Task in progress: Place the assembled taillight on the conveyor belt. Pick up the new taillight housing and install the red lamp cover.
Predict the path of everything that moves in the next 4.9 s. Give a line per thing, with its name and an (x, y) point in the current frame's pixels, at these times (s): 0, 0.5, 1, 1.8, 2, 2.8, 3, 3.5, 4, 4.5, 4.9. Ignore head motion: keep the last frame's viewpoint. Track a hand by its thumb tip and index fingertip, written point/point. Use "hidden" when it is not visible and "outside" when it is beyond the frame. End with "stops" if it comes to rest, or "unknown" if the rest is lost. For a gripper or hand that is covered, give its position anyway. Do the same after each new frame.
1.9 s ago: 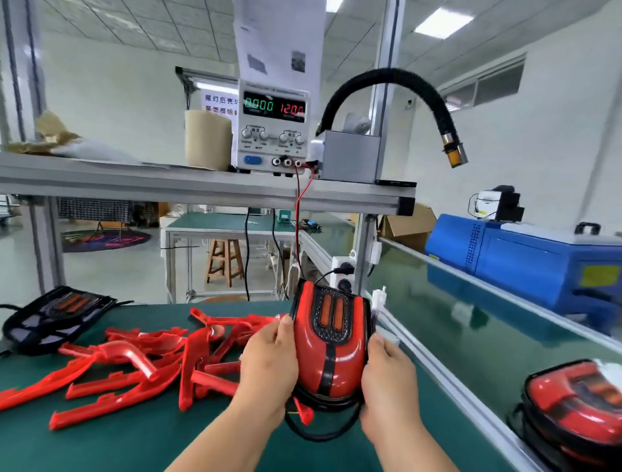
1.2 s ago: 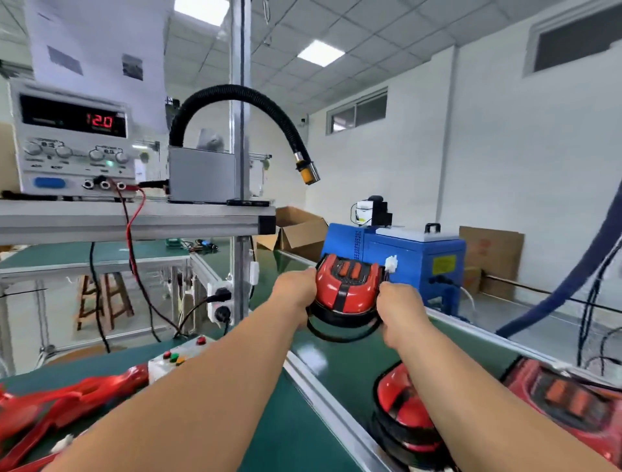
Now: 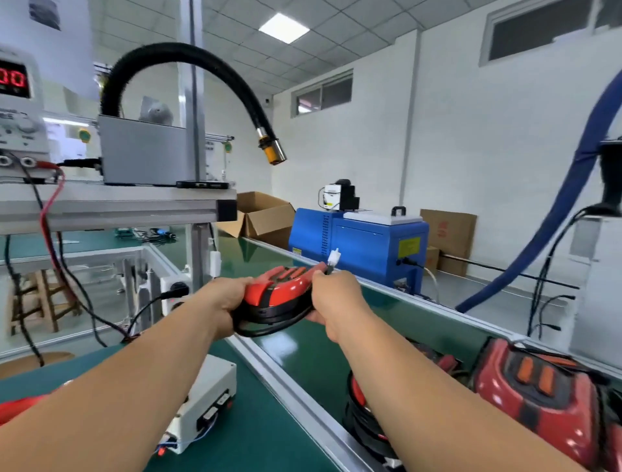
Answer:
assembled red and black taillight: (277, 297) (559, 290) outside outside outside outside outside hidden hidden hidden hidden
left hand: (268, 287)/(280, 287) (458, 261)/(478, 272) outside outside outside (514, 366)/(520, 380) (409, 367)/(415, 346) outside outside outside outside
right hand: (315, 273)/(313, 277) (603, 282)/(572, 310) outside outside outside outside (544, 351)/(544, 425) outside outside outside outside

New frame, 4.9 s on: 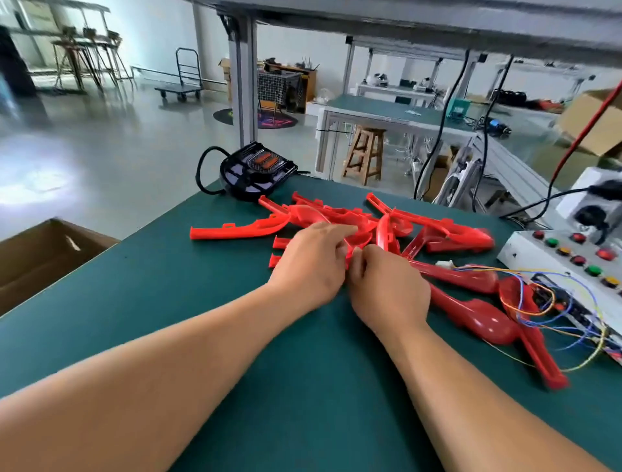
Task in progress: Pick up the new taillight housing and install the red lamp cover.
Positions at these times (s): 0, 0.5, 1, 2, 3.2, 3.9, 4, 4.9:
black taillight housing with power cord: (257, 171) (257, 171) (256, 169) (428, 245) (405, 339) stops
curved red lamp cover: (468, 312) (468, 312) (468, 312) (468, 312) (465, 301) (468, 300) (463, 299) (437, 376)
left hand: (337, 241)/(352, 219) (223, 164)/(171, 161) (227, 170)/(232, 164) (267, 182)/(275, 216) (372, 256)/(379, 260) (352, 232)/(371, 236) (350, 225)/(369, 228) (391, 374)/(406, 336)
right hand: (359, 245)/(370, 276) (359, 245)/(366, 276) (356, 246)/(366, 276) (495, 215)/(443, 237) (474, 310)/(465, 285) (461, 316)/(461, 299) (475, 311)/(466, 305) (487, 292)/(481, 308)

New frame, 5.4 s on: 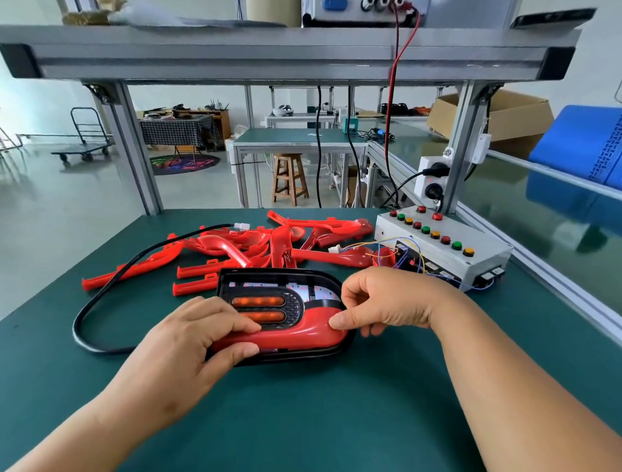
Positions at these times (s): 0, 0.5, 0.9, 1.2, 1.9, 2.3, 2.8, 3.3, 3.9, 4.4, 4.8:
black taillight housing with power cord: (285, 311) (283, 314) (281, 269) (285, 275) (282, 276) (276, 274) (276, 276) (277, 280) (280, 280) (281, 278) (285, 290)
curved red lamp cover: (290, 337) (290, 338) (288, 301) (292, 306) (287, 304) (281, 303) (279, 306) (284, 311) (287, 310) (288, 309) (293, 320)
left hand: (256, 351)/(262, 339) (235, 346)/(244, 312) (234, 306)/(247, 259) (239, 313)/(253, 269) (232, 308)/(251, 286) (253, 299)/(249, 274) (244, 313)/(247, 273) (250, 326)/(243, 276) (251, 318)/(243, 270) (255, 317)/(244, 272) (243, 327)/(245, 290)
right hand: (326, 323)/(354, 313) (325, 315)/(341, 298) (329, 278)/(317, 262) (328, 280)/(318, 261) (323, 280)/(314, 262) (314, 293)/(308, 265) (313, 300)/(311, 262) (315, 299)/(309, 265) (313, 299)/(311, 264) (314, 297)/(311, 262) (324, 287)/(314, 280)

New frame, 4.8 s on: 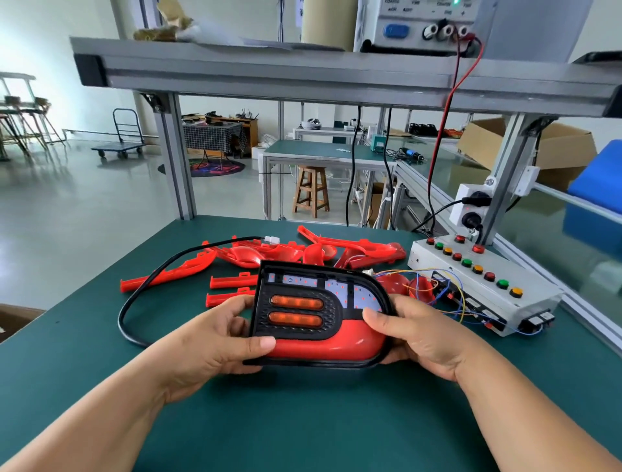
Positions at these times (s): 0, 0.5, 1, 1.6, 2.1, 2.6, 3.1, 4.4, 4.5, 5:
black taillight housing with power cord: (321, 314) (322, 334) (320, 335) (318, 334) (322, 337) (321, 337) (320, 337) (318, 330) (316, 330) (319, 326)
curved red lamp cover: (328, 347) (330, 366) (329, 367) (328, 367) (332, 368) (331, 368) (328, 367) (324, 361) stops
curved red lamp cover: (248, 256) (248, 256) (260, 253) (331, 257) (368, 297) (358, 296) (349, 297) (343, 294) stops
left hand: (280, 351)/(280, 310) (192, 268)/(203, 261) (247, 274)/(252, 266) (285, 264)/(291, 247) (323, 296)/(330, 283) (307, 282)/(323, 279) (299, 275)/(299, 286) (291, 281)/(304, 265) (289, 281)/(303, 263) (296, 281)/(298, 258)
right hand: (365, 318)/(350, 306) (357, 332)/(352, 309) (361, 334)/(352, 315) (360, 332)/(351, 312) (363, 334)/(351, 314) (370, 297)/(353, 318) (368, 295)/(351, 317) stops

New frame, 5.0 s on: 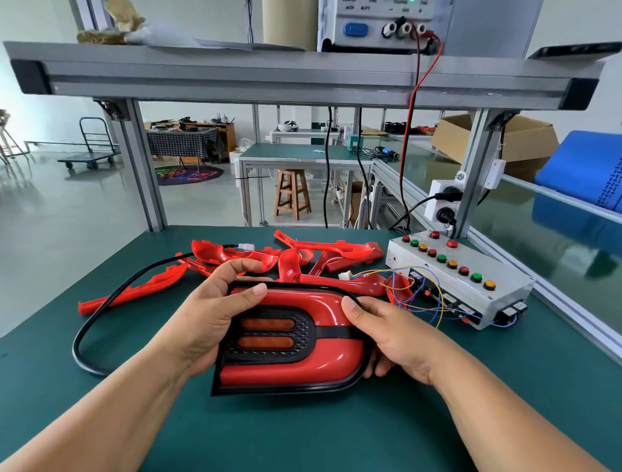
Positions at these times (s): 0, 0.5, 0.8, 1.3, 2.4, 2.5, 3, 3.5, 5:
black taillight housing with power cord: (294, 338) (292, 338) (291, 337) (293, 334) (300, 328) (300, 329) (300, 328) (300, 330) (299, 324)
curved red lamp cover: (301, 370) (300, 370) (299, 370) (302, 367) (307, 360) (307, 360) (308, 359) (308, 362) (307, 356)
left hand: (267, 292)/(268, 268) (267, 292)/(265, 272) (261, 290)/(267, 267) (267, 291)/(266, 267) (255, 278)/(271, 275) (255, 277)/(270, 275) (267, 281)/(273, 276) (271, 284)/(271, 274) (269, 271)/(272, 273)
right hand: (340, 299)/(332, 319) (341, 299)/(332, 317) (341, 296)/(330, 317) (336, 298)/(322, 300) (343, 284)/(321, 302) (340, 287)/(320, 304) (338, 289)/(326, 297) (338, 293)/(323, 297) (332, 291)/(327, 291)

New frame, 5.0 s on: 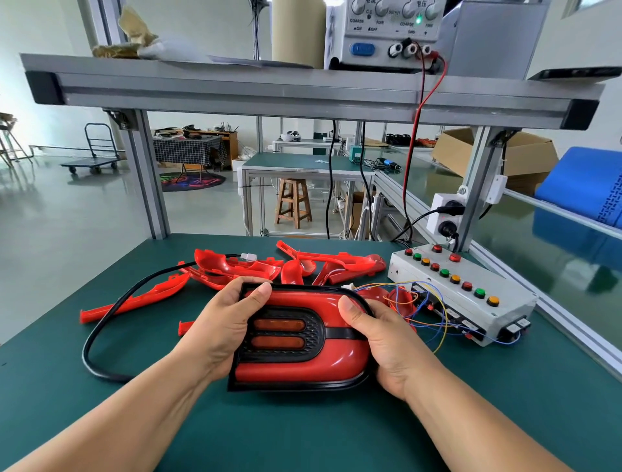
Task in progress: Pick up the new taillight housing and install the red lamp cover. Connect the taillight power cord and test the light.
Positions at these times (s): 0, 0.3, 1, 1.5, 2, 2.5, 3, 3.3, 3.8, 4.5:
colored test wires with white connector: (413, 300) (413, 300) (413, 300) (413, 300) (413, 300) (413, 300) (413, 300) (413, 300) (375, 290) (386, 289)
left hand: (273, 284)/(276, 285) (274, 283)/(281, 286) (261, 283)/(282, 289) (175, 256)/(178, 247) (139, 272)/(137, 276) (143, 225)/(157, 228) (120, 276)/(113, 292) (188, 284)/(209, 263) (243, 286)/(254, 275) (278, 274)/(284, 264)
right hand: (336, 305)/(330, 304) (339, 304)/(330, 305) (343, 301)/(331, 306) (339, 301)/(331, 315) (342, 300)/(333, 316) (353, 298)/(363, 322) (372, 289)/(368, 271) (379, 289)/(373, 295) (382, 291)/(390, 276) (394, 282)/(394, 289)

